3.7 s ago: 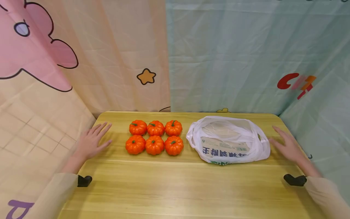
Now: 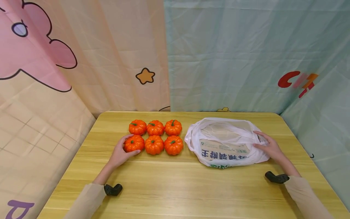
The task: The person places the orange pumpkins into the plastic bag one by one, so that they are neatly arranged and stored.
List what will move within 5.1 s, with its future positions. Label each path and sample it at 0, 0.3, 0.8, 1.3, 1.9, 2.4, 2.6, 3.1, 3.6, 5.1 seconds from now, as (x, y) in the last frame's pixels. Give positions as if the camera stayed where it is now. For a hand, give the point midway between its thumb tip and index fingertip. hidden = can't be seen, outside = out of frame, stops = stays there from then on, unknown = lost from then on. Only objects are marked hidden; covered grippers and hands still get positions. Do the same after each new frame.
small orange pumpkin: (134, 144) (134, 144) (134, 143) (136, 141) (143, 136) (153, 131) (159, 130) (176, 127) (195, 127) (237, 130)

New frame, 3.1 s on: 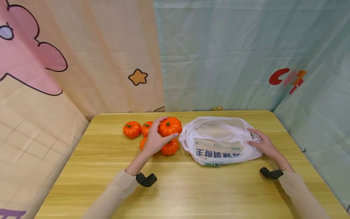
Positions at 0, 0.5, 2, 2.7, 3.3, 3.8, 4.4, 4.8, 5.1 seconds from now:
small orange pumpkin: (170, 127) (188, 126) (230, 128) (234, 129) stops
left hand: (172, 126) (191, 124) (233, 126) (236, 128) (235, 128) (235, 129) (233, 129) stops

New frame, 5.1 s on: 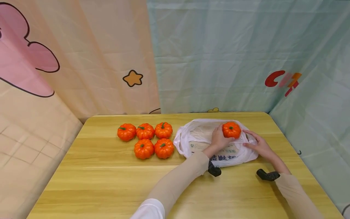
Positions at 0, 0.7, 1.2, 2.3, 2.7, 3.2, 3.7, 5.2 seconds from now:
left hand: (228, 130) (225, 129) (224, 126) (201, 118) (187, 114) (167, 116) (150, 119) (121, 127)

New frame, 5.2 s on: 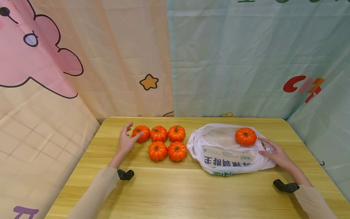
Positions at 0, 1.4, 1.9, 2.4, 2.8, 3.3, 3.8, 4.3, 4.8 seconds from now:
small orange pumpkin: (141, 133) (141, 133) (140, 133) (140, 133) (140, 134) (140, 134) (139, 130) (148, 130) (165, 132)
left hand: (136, 128) (139, 131) (139, 131) (138, 131) (138, 131) (137, 131) (136, 128) (147, 128) (163, 130)

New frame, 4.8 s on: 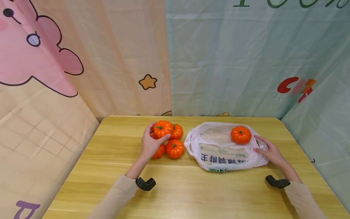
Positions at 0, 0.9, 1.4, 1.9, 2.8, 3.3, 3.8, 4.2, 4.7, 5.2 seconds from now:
small orange pumpkin: (163, 130) (191, 132) (206, 134) (219, 135) (223, 135) stops
left hand: (161, 129) (190, 131) (205, 132) (218, 133) (223, 134) (222, 133) (221, 134) stops

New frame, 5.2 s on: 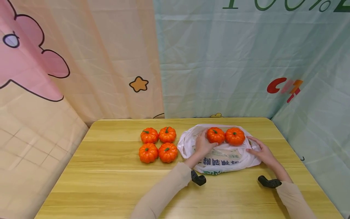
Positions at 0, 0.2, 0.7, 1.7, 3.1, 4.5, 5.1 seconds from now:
left hand: (212, 136) (211, 136) (205, 132) (168, 130) (142, 153) (146, 151) (145, 150)

